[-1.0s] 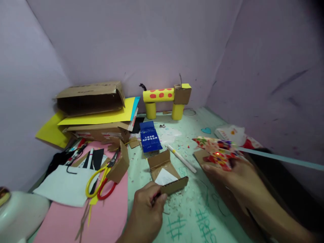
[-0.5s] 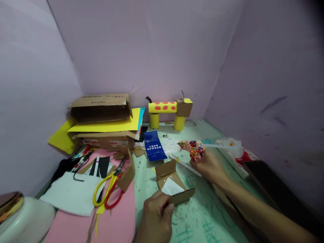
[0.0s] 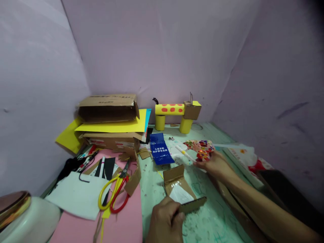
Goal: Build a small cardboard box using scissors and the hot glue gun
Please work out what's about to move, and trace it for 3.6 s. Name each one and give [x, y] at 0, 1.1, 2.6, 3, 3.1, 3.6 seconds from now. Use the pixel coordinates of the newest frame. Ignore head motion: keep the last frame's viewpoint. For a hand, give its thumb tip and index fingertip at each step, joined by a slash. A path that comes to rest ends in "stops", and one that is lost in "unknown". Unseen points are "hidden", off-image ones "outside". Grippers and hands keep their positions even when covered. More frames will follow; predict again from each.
floral hot glue gun: [201, 148] [172, 137] hidden [212, 206] stops
small cardboard strip: [192, 206] [191, 207] [180, 197] [179, 200] stops
white pen: [188, 157] [156, 140] stops
left hand: [178, 217]/[179, 225] [179, 213]/[176, 223] [178, 203]/[181, 215] [178, 203]/[182, 216] [178, 204]/[182, 214] [177, 206]/[180, 219]
right hand: [194, 162]/[196, 161] [167, 148]/[171, 146] unknown

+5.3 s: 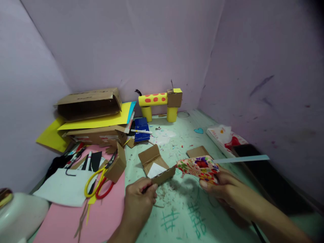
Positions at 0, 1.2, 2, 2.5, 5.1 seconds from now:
floral hot glue gun: [200, 167] [203, 165] [201, 168] [198, 173] [194, 158]
right hand: [197, 179]/[206, 190] [201, 177]/[199, 174] [199, 179]/[196, 177] [194, 187]/[195, 191] [175, 112]/[176, 110]

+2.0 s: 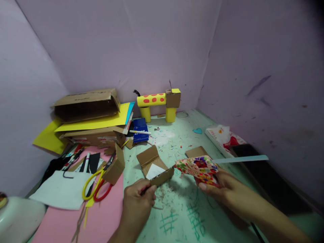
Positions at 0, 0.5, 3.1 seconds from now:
floral hot glue gun: [200, 168] [197, 174] [193, 158]
right hand: [198, 180]/[195, 178] [193, 188]/[195, 192] [174, 112]/[175, 111]

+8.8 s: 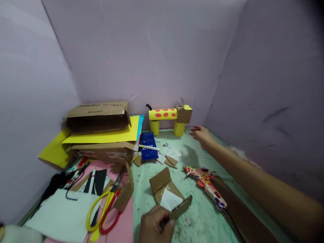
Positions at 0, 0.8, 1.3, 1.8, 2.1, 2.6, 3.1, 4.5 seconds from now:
small cardboard strip: [180, 209] [180, 212] [179, 215] [179, 215] [179, 215] [180, 215] [178, 216] [175, 219]
left hand: [170, 221]/[170, 231] [173, 222]/[170, 233] [169, 227]/[167, 240] [170, 228]/[168, 240] [171, 225]/[169, 237] [172, 228]/[170, 239] [163, 222]/[159, 202] [170, 181]/[165, 188]
right hand: [188, 129]/[189, 127] [200, 189]/[198, 180] [203, 176]/[201, 172] [197, 172]/[192, 169] [199, 223]/[186, 199] [199, 194]/[194, 180] [190, 221]/[192, 224] [190, 224]/[187, 228]

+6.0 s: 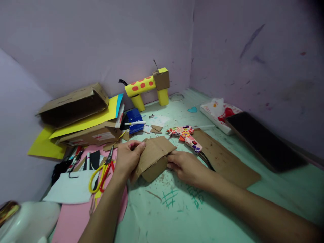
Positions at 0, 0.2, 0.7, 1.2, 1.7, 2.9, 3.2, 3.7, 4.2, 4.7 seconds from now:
folded cardboard piece: [153, 153] [153, 153] [153, 154] [149, 156] [149, 158] [147, 158] stops
left hand: [145, 144]/[145, 147] [145, 144]/[145, 148] [146, 145]/[147, 147] [137, 161]/[136, 155] [146, 184]/[133, 158] [149, 179]/[140, 157] [149, 174]/[141, 157] [149, 175]/[148, 159] [153, 178]/[147, 160] [151, 176]/[147, 160]
right hand: [170, 166]/[168, 170] [170, 166]/[167, 170] [164, 163]/[161, 144] [164, 161]/[157, 149] [164, 162]/[158, 150] [160, 165]/[150, 151] [160, 164]/[152, 150] [156, 168]/[152, 149] [162, 170]/[153, 148] [162, 165]/[152, 150]

